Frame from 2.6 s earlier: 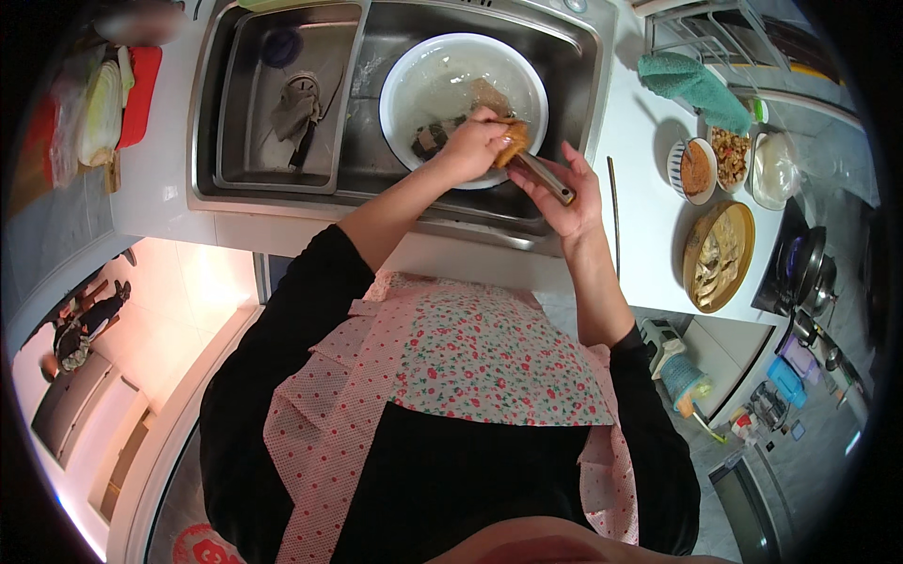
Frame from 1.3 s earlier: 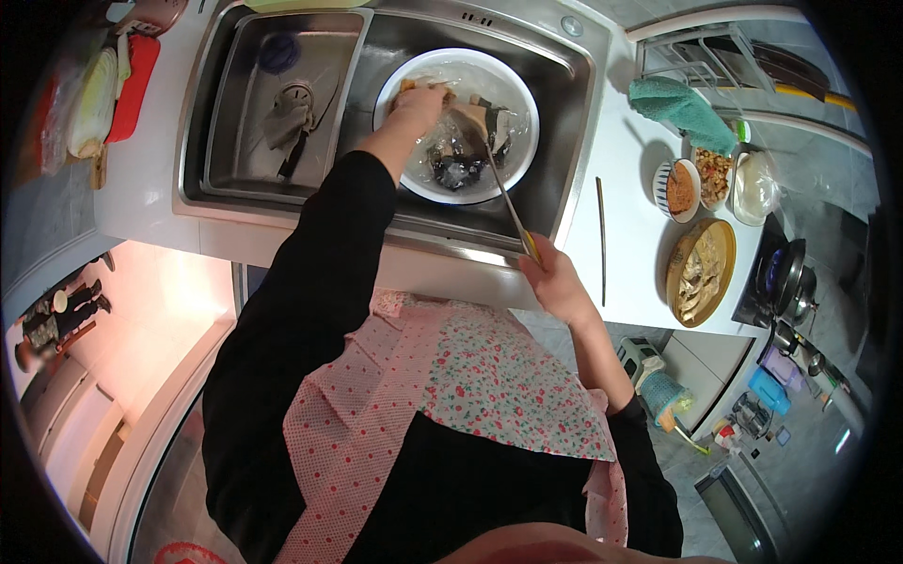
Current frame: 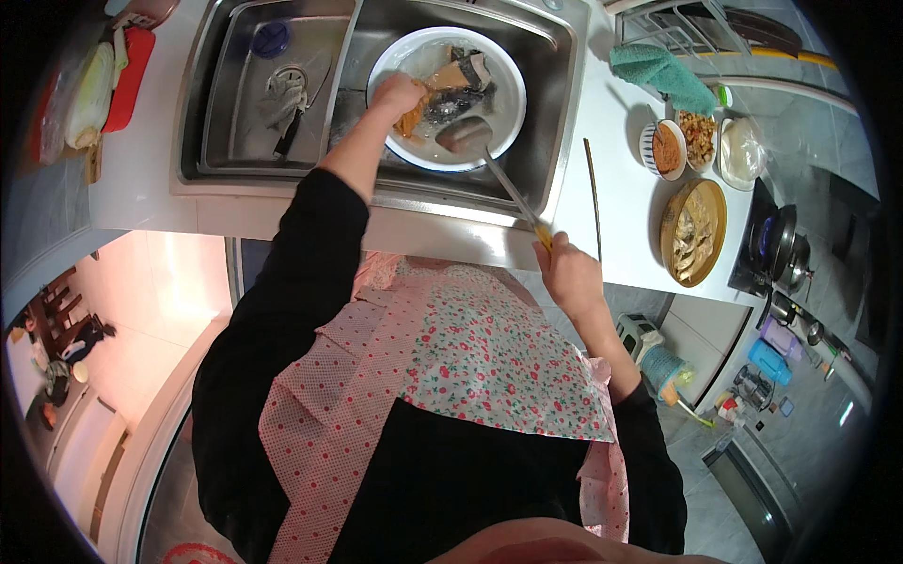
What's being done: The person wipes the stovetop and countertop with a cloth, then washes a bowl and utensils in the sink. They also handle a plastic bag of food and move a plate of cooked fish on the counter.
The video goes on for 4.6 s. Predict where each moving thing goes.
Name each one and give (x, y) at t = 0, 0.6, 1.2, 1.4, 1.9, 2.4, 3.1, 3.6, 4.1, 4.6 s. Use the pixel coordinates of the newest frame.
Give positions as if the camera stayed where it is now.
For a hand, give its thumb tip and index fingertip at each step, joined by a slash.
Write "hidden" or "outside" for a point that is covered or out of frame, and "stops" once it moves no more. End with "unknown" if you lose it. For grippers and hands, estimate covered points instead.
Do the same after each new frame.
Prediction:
long metal ladle: (502, 178) (500, 183) (583, 160) (592, 149) (666, 249) stops
orange dishcloth: (411, 117) (445, 133) (417, 136) (430, 137) (428, 133) (510, 128) (470, 95) (452, 105) (523, 163) (546, 147)
checkered dishcloth: (457, 83) (457, 83) (423, 74) (418, 79) (457, 88) (493, 122) (460, 75) (421, 142) (503, 173) (517, 171)
large white basin: (446, 99) (446, 99) (446, 99) (446, 99) (446, 99) (446, 99) (446, 99) (436, 95) (554, 154) (541, 146)
left hand: (424, 90)/(414, 92) (470, 101)/(468, 101) (422, 100)/(409, 96) (427, 120)/(421, 112) (427, 120)/(429, 101) (536, 153)/(511, 144) (434, 105)/(420, 83) (463, 111)/(455, 92) (531, 150)/(526, 143) (555, 161)/(549, 127)
right hand: (540, 246)/(557, 252) (528, 257)/(543, 265) (562, 241)/(566, 260) (580, 214)/(578, 234) (514, 167)/(522, 148) (490, 79)/(452, 102) (473, 103)/(492, 88) (475, 135)/(481, 133) (585, 177)/(589, 175) (591, 191)/(595, 185)

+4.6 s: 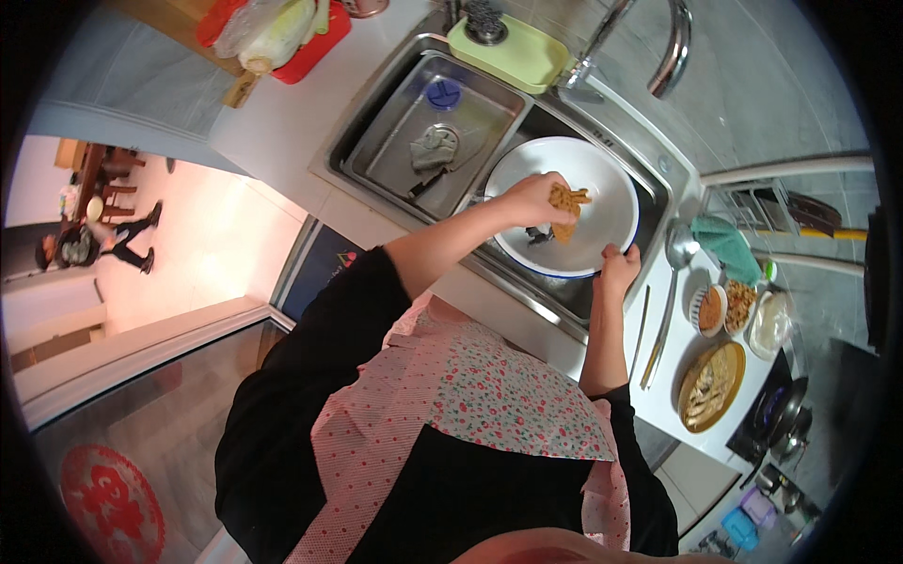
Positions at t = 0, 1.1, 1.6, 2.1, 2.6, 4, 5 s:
orange dishcloth: (566, 207) (523, 187) (523, 187) (528, 168) hidden hidden (515, 193)
checkered dishcloth: (539, 231) (550, 226) (550, 226) (542, 161) (561, 193) (554, 201) (544, 225)
large white basin: (562, 206) (540, 202) (540, 202) (540, 202) (540, 202) (540, 202) (538, 193)
black-handled knife: (439, 176) (439, 176) (439, 176) (439, 176) (439, 176) (439, 176) (417, 152)
chrome faucet handle: (583, 93) (589, 110) hidden hidden hidden (563, 75) (563, 75)
left hand: (571, 223)/(567, 190) (621, 149)/(615, 134) (574, 183)/(572, 185) (528, 181)/(524, 152) (584, 214)/(566, 217) (543, 172)/(536, 166) (407, 169)/(396, 163)
right hand: (608, 247)/(612, 241) (616, 193)/(607, 187) (569, 173)/(555, 176) (577, 209)/(575, 219) (568, 192)/(553, 184) (567, 191)/(558, 182) (563, 223)/(577, 212)

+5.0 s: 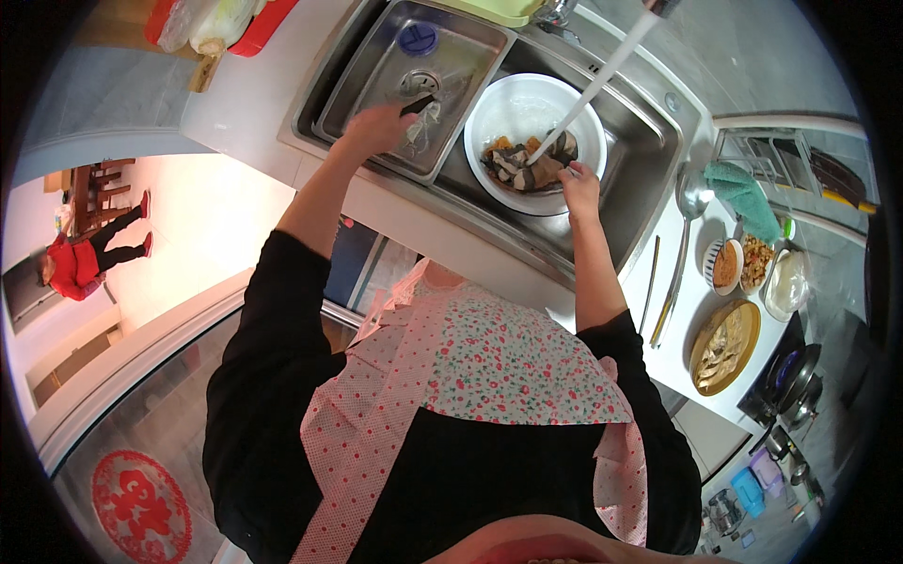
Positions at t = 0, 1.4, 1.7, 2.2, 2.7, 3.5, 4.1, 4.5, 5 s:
orange dishcloth: (514, 147) (514, 147) (514, 147) (514, 147) (514, 147) (514, 147) (519, 140) (522, 135) (525, 130)
checkered dishcloth: (533, 168) (533, 168) (533, 168) (533, 168) (533, 168) (533, 168) (527, 157) (562, 140) (546, 145)
black-handled knife: (420, 103) hidden hidden (548, 138) (561, 118) outside outside stops
left hand: (410, 119)/(397, 115) (581, 183)/(575, 174) (549, 239)/(541, 228) (545, 165)/(546, 151) (536, 127)/(528, 123) outside/(396, 6) (496, 134)/(500, 116) (583, 170)/(568, 151) (525, 142)/(510, 121)
right hand: (561, 172)/(573, 163) (597, 142)/(569, 138) (564, 164)/(538, 157) (549, 114)/(544, 118) (551, 149)/(541, 155) (585, 46)/(572, 43) (551, 140)/(566, 149) (579, 136)/(561, 128) (574, 169)/(593, 174)

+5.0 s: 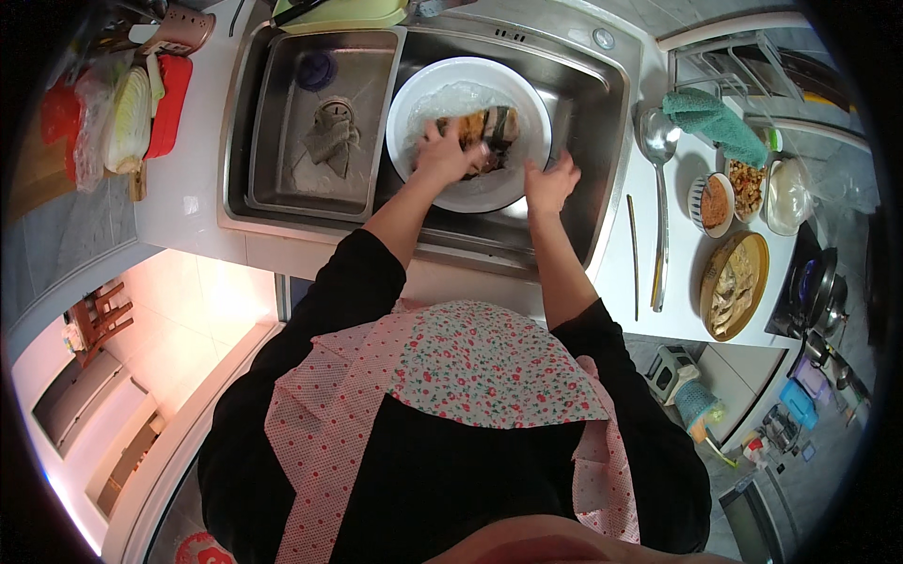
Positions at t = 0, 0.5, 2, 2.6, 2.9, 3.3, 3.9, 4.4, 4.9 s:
orange dishcloth: (470, 127) (489, 149) (471, 124) (487, 121) (497, 119) (491, 118) (500, 136) (449, 168) (453, 157)
checkered dishcloth: (492, 140) (502, 161) (486, 129) (480, 169) (511, 137) (486, 148) (503, 163) (483, 154) (512, 136)
large white basin: (468, 134) (485, 155) (471, 141) stops
left hand: (467, 145)/(447, 125) (491, 184)/(483, 167) (467, 145)/(451, 122) (480, 122)/(470, 118) (515, 163)/(498, 141) (463, 111)/(447, 98) (493, 133)/(481, 127) (450, 140)/(442, 114) (528, 152)/(515, 145)
right hand: (525, 162)/(549, 159) (545, 157)/(546, 155) (512, 147)/(525, 143) (495, 140)/(488, 136) (524, 128)/(506, 132) (498, 135)/(496, 127) (502, 129)/(492, 131) (513, 128)/(518, 129) (508, 128)/(492, 125)

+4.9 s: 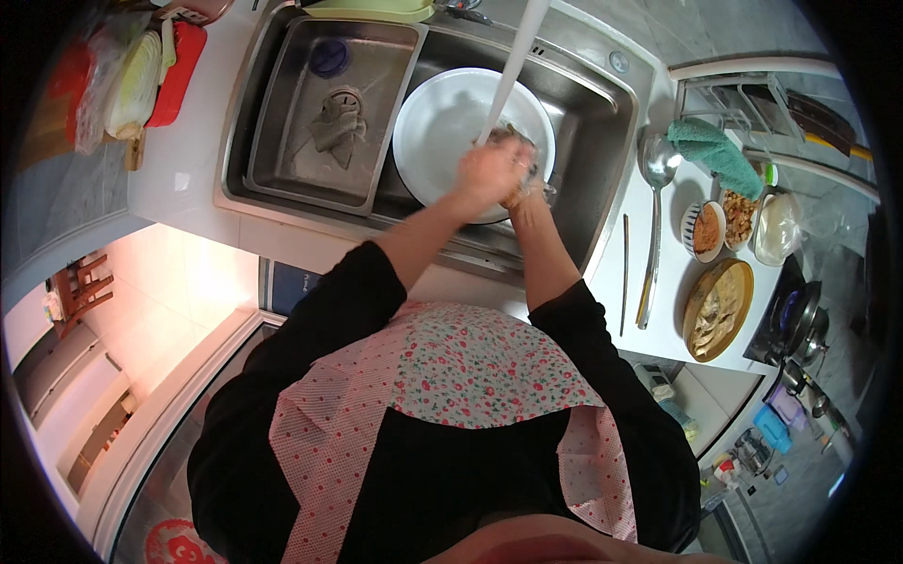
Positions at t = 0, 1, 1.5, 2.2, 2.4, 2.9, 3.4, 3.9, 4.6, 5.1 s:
orange dishcloth: (454, 157) (467, 136) (506, 139) (502, 145) (469, 126) (507, 143) (475, 141) (426, 140) hidden hidden
checkered dishcloth: (514, 144) (493, 141) (493, 161) (488, 171) (504, 141) (491, 165) (493, 155) (459, 156) (468, 185) (486, 135)
left hand: (530, 158)/(516, 152) (456, 142)/(438, 116) (484, 129)/(474, 121) (489, 125)/(484, 123) (484, 148)/(462, 139) (481, 121)/(467, 122) (479, 172)/(478, 153) (480, 178)/(460, 147) (465, 155)/(475, 137) (492, 157)/(484, 136)
right hand: (511, 135)/(496, 130) (501, 151)/(501, 145) (506, 137)/(494, 135) (504, 138)/(494, 134) (513, 141)/(494, 150) (506, 145)/(504, 136) (498, 85)/(488, 95) (493, 91)/(495, 103) (483, 189)/(468, 171) (461, 184)/(477, 177)

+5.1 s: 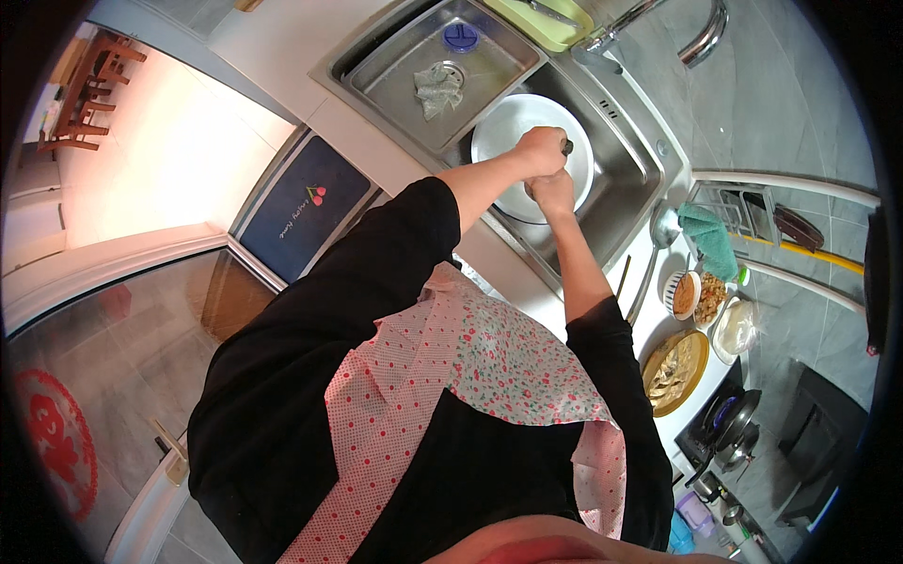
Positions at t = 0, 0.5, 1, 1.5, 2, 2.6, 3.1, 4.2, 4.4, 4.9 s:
orange dishcloth: hidden (571, 163) hidden hidden hidden (525, 191) hidden hidden hidden (428, 72)
checkered dishcloth: (563, 149) (572, 174) (554, 184) (523, 149) (555, 169) (533, 148) (326, 62) (464, 34) (444, 90) (413, 64)
thin gray rag: (437, 89) (437, 89) (437, 89) (437, 89) (434, 112) (542, 144) stops
left hand: (563, 166)/(561, 149) (534, 116)/(582, 121) (577, 186)/(578, 172) (549, 171)/(556, 168) (445, 103)/(448, 91) (540, 159)/(544, 136) (334, 74)/(314, 57) (472, 52)/(486, 41) (429, 108)/(448, 109) (403, 52)/(412, 38)
right hand: (526, 177)/(535, 180) (591, 181)/(554, 153) (538, 180)/(538, 180) (525, 170)/(529, 172) (537, 190)/(553, 183) (498, 185)/(532, 166) (474, 142)/(482, 144) (448, 115)/(455, 106) (453, 129)/(460, 119) (475, 129)/(476, 130)

